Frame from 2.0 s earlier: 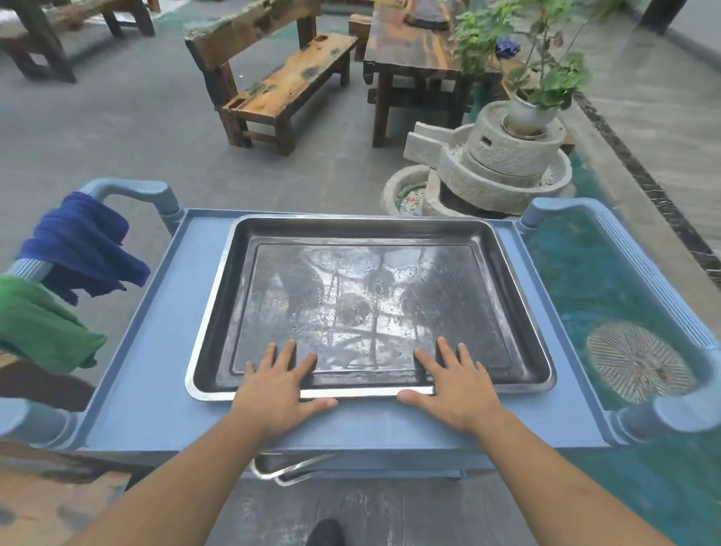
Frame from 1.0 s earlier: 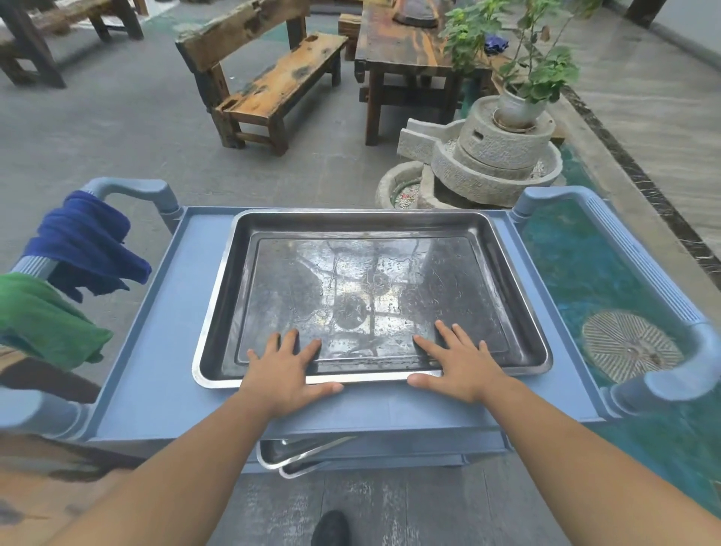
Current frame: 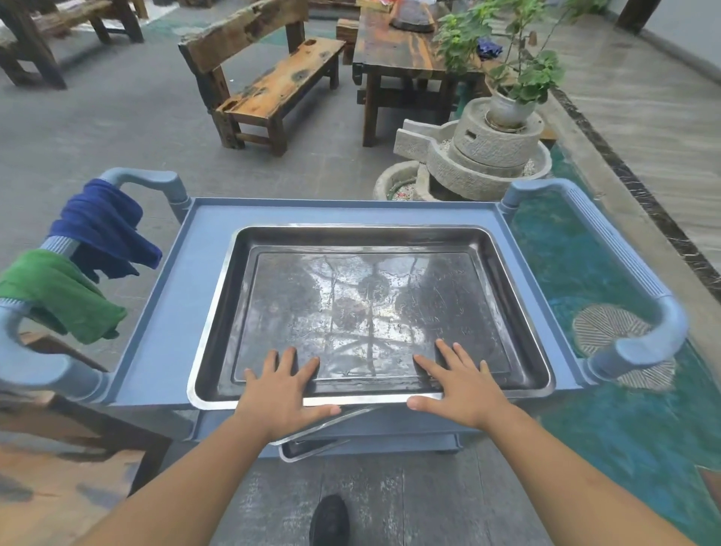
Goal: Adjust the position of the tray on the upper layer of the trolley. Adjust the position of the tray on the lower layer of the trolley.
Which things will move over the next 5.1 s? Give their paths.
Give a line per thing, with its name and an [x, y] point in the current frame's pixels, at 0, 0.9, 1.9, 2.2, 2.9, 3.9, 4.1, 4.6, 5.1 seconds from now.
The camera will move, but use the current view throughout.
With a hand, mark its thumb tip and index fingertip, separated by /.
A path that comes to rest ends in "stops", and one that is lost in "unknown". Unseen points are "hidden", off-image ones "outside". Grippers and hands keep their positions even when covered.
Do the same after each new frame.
wet stainless steel tray: [336, 419] [336, 419] [336, 419] [355, 453] [360, 444] [351, 393] [354, 384] [359, 373] [359, 371]
left hand: [338, 406]/[316, 355] [327, 458]/[310, 406] [346, 412]/[327, 390] [353, 423]/[332, 389] [349, 417]/[331, 391] [333, 388]/[320, 365] [333, 388]/[319, 363] [334, 386]/[316, 359] [335, 389]/[312, 367]
right hand: [408, 402]/[416, 353] [422, 454]/[434, 395] [389, 412]/[402, 382] [389, 406]/[396, 370] [391, 405]/[413, 390] [388, 388]/[407, 378] [389, 385]/[400, 362] [390, 386]/[402, 372] [389, 389]/[412, 382]

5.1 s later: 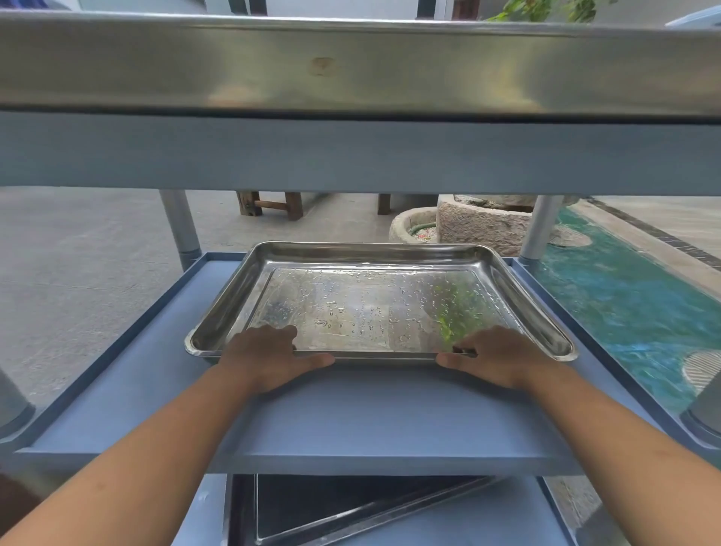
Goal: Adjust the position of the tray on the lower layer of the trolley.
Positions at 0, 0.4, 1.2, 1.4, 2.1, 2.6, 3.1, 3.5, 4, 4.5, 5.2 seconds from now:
wet stainless steel tray: [377, 302] [379, 312] [380, 341] [385, 347] [382, 345] [366, 348] stops
dark stainless steel tray: [349, 502] [349, 502] [349, 502] [349, 502] [349, 502] [349, 502] [349, 502] [349, 502] [356, 486] [359, 483] [362, 478]
left hand: [331, 360]/[295, 342] [329, 379]/[290, 353] [322, 440]/[281, 388] [319, 455]/[277, 397] [321, 450]/[276, 402] [325, 492]/[307, 438] outside/[318, 523] outside/[321, 516] outside/[314, 502] [335, 533]/[314, 491] [326, 494]/[311, 482]
right hand: [437, 359]/[477, 366] [445, 377]/[473, 381] [469, 438]/[479, 417] [478, 457]/[476, 409] [473, 452]/[478, 410] [488, 471]/[479, 421] outside/[431, 529] outside/[420, 509] [410, 515]/[419, 470] [404, 512]/[417, 470] [398, 493]/[418, 477]

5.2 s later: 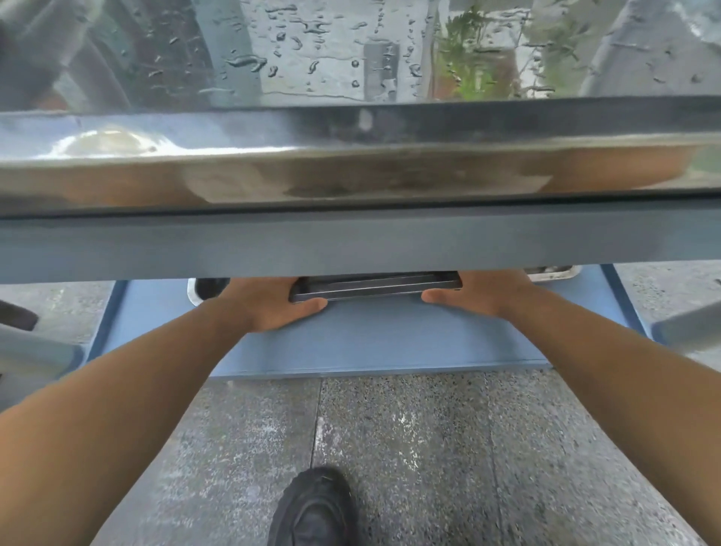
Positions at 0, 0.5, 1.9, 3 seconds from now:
dark stainless steel tray: [377, 280] [373, 281] [376, 317] [372, 334]
left hand: [324, 301]/[304, 288] [329, 302]/[304, 283] [318, 357]/[294, 302] [315, 387]/[292, 323]
right hand: [423, 295]/[447, 276] [428, 291]/[444, 275] [431, 356]/[451, 294] [434, 383]/[454, 313]

